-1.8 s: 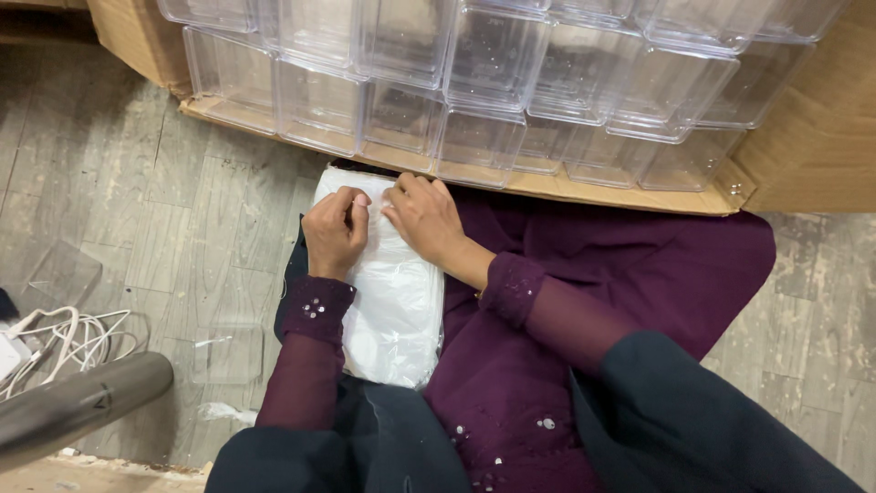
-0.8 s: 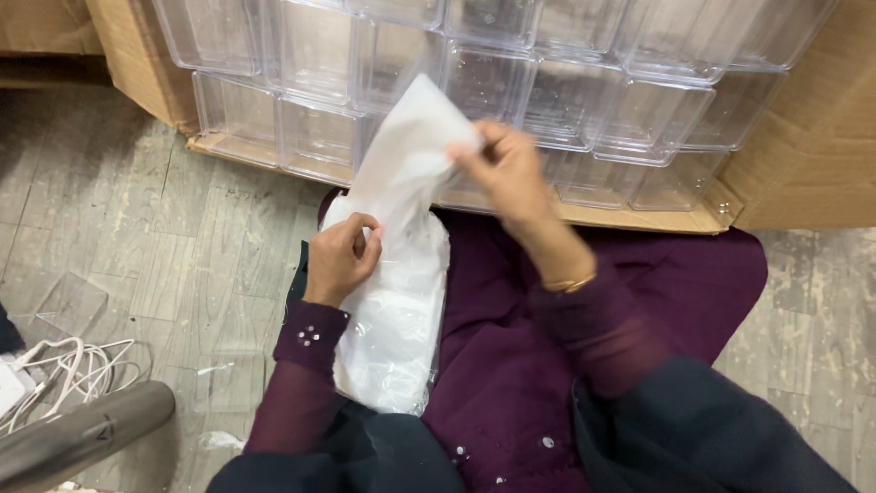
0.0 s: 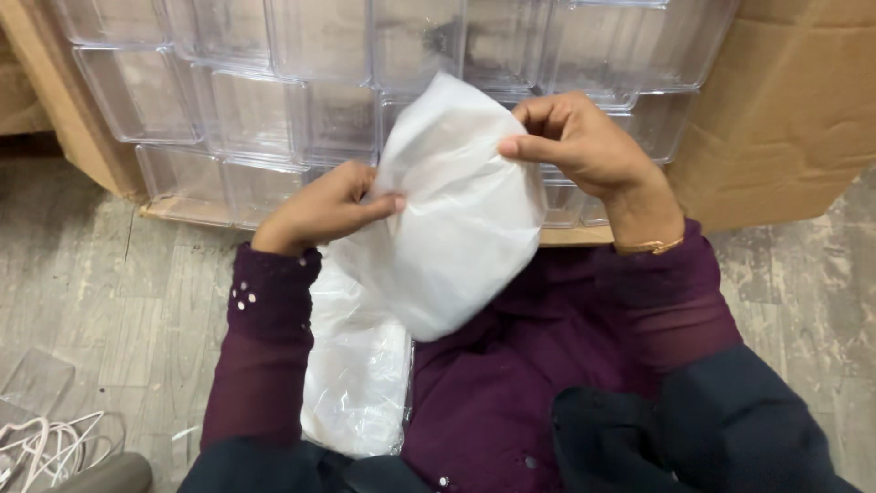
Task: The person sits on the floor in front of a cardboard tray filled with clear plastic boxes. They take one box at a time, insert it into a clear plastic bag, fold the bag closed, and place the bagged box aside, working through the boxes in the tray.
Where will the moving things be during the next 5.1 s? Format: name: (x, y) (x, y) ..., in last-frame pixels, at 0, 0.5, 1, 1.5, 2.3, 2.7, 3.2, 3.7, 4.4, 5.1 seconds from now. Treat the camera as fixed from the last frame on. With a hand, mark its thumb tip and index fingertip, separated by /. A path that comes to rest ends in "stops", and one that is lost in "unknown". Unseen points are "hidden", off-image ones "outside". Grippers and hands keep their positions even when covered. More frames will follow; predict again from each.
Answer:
bunch of whitish plastic bags: (452, 205) (444, 143) (394, 237) (409, 262) (387, 256) (369, 271) (369, 276) (371, 287) (393, 300) (395, 313)
clear plastic bag: hidden hidden hidden hidden hidden (397, 259) (417, 263) (426, 270) (444, 285) (740, 258)
clear square plastic lid: hidden hidden (498, 12) (251, 319) (209, 305) stops
left hand: (404, 203)/(388, 208) (438, 84)/(445, 90) (383, 187)/(375, 203) (398, 212)/(393, 226) (375, 189)/(376, 182) (377, 191)/(390, 191) (377, 202)/(371, 192) (392, 214)/(399, 204) (423, 196)/(406, 188) (394, 219)/(384, 209)
right hand: (502, 145)/(497, 143) (469, 97)/(468, 100) outside (285, 313)/(247, 300) (411, 203)/(414, 198) (423, 192)/(420, 186) (451, 200)/(441, 193) (473, 210)/(465, 202) (470, 243)/(452, 255) (761, 271)/(747, 264)

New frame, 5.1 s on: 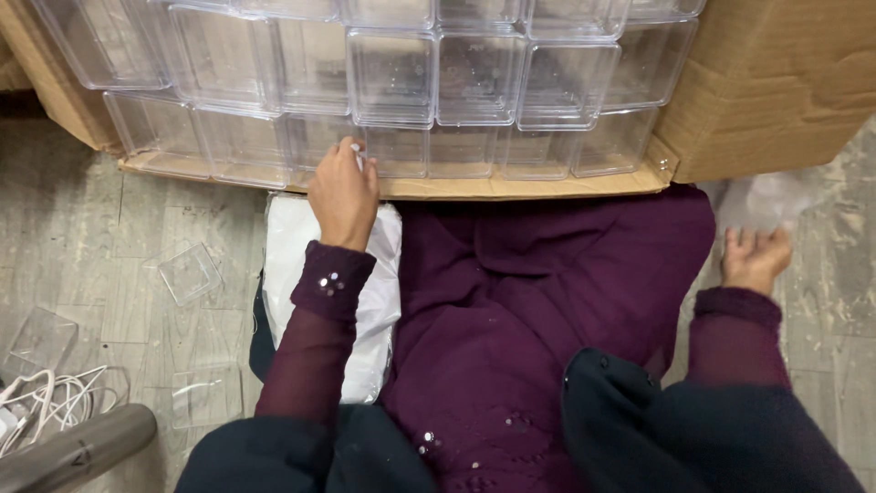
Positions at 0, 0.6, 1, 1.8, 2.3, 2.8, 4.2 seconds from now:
bunch of whitish plastic bags: (376, 267) (235, 353) (215, 333) (228, 337) (209, 360) (256, 284) (282, 224)
clear square plastic lid: (190, 274) (190, 266) (189, 259) (165, 274) hidden hidden (179, 291)
clear square plastic lid: hidden (367, 147) (393, 165) (445, 201) (431, 201) (389, 202) (422, 179)
clear plastic box: hidden hidden hidden hidden (162, 272) (314, 185) (384, 178)
left hand: (372, 159)/(360, 147) (219, 259)/(201, 261) (193, 264)/(181, 252) (212, 247)/(211, 244) (140, 280)/(135, 287) (282, 235)/(274, 225) (405, 233)/(397, 132)
right hand: (790, 217)/(773, 209) (558, 176)/(555, 178) (478, 166)/(476, 147) (457, 181)/(448, 153) (418, 231)/(429, 174) (386, 219)/(395, 128) (419, 236)/(409, 129)

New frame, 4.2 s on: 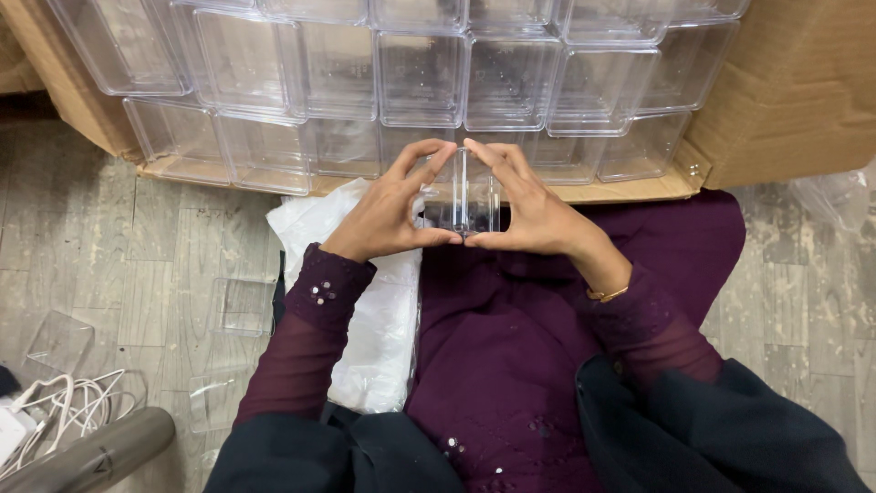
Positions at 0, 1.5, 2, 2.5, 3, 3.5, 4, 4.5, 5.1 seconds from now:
bunch of whitish plastic bags: (335, 240) (407, 276) (357, 277) (396, 280) (401, 279) (420, 273) (429, 279) (483, 249) (501, 227)
clear plastic bag: hidden (433, 235) (456, 241) (455, 252) (490, 241) (487, 240) (484, 240) (545, 269) (825, 195)
clear plastic box: (441, 192) (496, 154) stops
left hand: (459, 247)/(455, 143) (407, 213)/(419, 210) (323, 222)/(358, 177) (445, 201)/(453, 189) (439, 193)/(428, 201) (445, 178)/(448, 148) (448, 191)/(449, 185) (514, 150)/(507, 149) (481, 123)/(501, 124)
right hand: (472, 249)/(467, 140) (455, 226)/(454, 210) (477, 210)/(479, 209) (485, 199)/(475, 207) (560, 166)/(550, 174) (547, 179)/(534, 157) (531, 194)/(527, 193) (592, 211)/(563, 224) (875, 168)/(844, 149)

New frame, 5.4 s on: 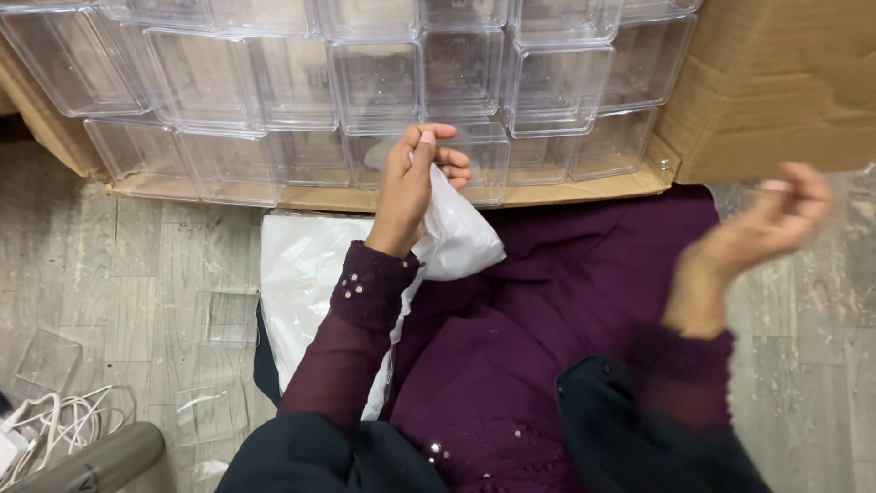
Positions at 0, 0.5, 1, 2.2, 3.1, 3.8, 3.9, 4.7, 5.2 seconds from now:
bunch of whitish plastic bags: (452, 236) (459, 242) (438, 264) (416, 243) (445, 226) (522, 195) (524, 190) (431, 245) (426, 268)
clear plastic bag: (791, 186) (811, 190) (811, 190) (811, 190) (811, 190) hidden hidden hidden hidden
clear plastic bag: hidden hidden (476, 241) (456, 245) (498, 275) (814, 184) (792, 202) stops
left hand: (427, 132)/(450, 132) (460, 191)/(468, 171) (470, 196)/(473, 180) (423, 162)/(436, 135) (551, 146)/(535, 145) (570, 91)/outside (569, 74)/outside (435, 152)/(402, 124) (440, 192)/(414, 176)
right hand: (784, 171)/(801, 159) (488, 211)/(490, 202) (506, 184)/(507, 174) (521, 180)/(500, 147) (552, 228)/(527, 229) (866, 180)/(866, 176) (847, 183)/outside (531, 130)/(596, 43) (558, 178)/(588, 133)

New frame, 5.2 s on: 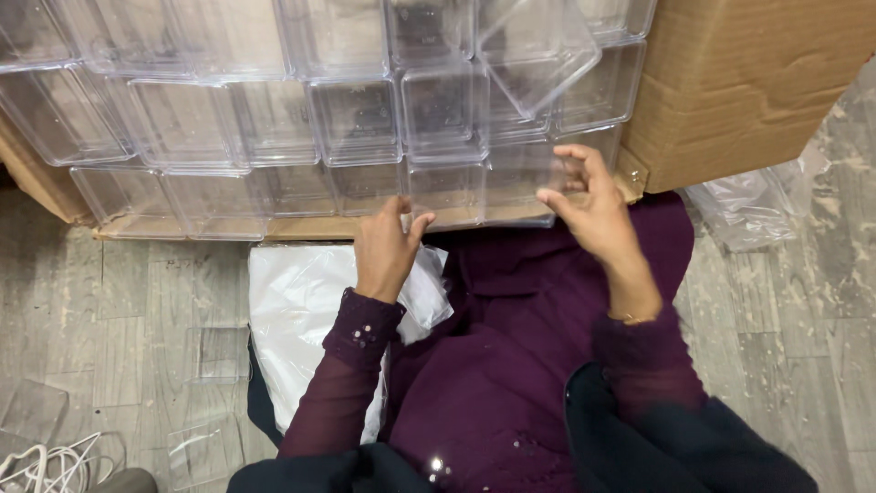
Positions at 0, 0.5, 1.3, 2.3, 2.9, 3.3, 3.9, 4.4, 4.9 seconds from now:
bunch of whitish plastic bags: (422, 288) (449, 243) (488, 222) (474, 209) (458, 217) (470, 201) (460, 254) (531, 230) (583, 222)
clear plastic bag: hidden hidden hidden (478, 270) (528, 186) (548, 157) (567, 241) (723, 202) (795, 188)
left hand: (431, 214)/(404, 201) (414, 134)/(431, 133) (485, 116)/(477, 126) (492, 135)/(497, 127) (484, 93)/(468, 113) (491, 81)/(494, 59) (490, 148)/(492, 141) (576, 126)/(565, 113) (595, 134)/(601, 144)
right hand: (540, 194)/(563, 151) (547, 170)/(550, 159) (506, 190)/(508, 192) (517, 161)/(513, 147) (638, 91)/(627, 107) (613, 88)/(596, 70) (577, 142)/(570, 138) (780, 191)/(735, 175) (841, 171)/(845, 164)

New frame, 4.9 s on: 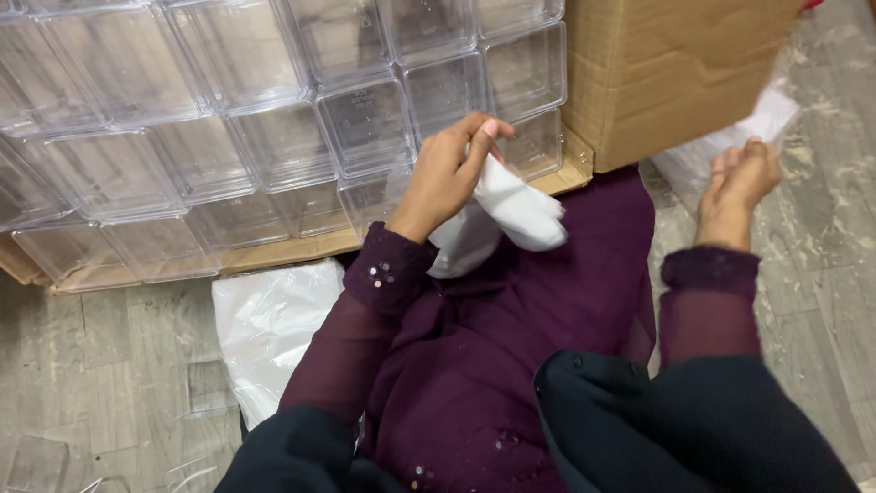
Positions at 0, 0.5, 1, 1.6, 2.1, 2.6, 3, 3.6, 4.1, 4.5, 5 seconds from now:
bunch of whitish plastic bags: (500, 212) (471, 223) (467, 215) (437, 242) (430, 250) (462, 259) (518, 244) (490, 249) (452, 251) (408, 249) (331, 236)
clear plastic bag: hidden hidden hidden (470, 233) (468, 216) (529, 243) (623, 240) (679, 168) stops
clear plastic bag: hidden hidden hidden hidden hidden hidden hidden hidden (474, 227) (437, 256) (365, 187)
left hand: (491, 122)/(507, 131) (469, 160)/(483, 141) (468, 176)/(455, 174) (415, 180)/(414, 192) (431, 185)/(427, 163) (481, 189)/(475, 193) (532, 165)/(527, 165) (481, 170)/(494, 191) (460, 200)/(455, 205) (371, 184)/(383, 195) (284, 127)/(285, 93)
right hand: (774, 120)/(779, 111) (487, 209)/(486, 195) (502, 187)/(501, 182) (555, 186)/(538, 202) (523, 171)/(505, 152) (557, 199)/(539, 195) (682, 194)/(637, 184) (647, 163)/(646, 148) (497, 213)/(493, 206) (481, 186)/(477, 221) (383, 93)/(347, 68)

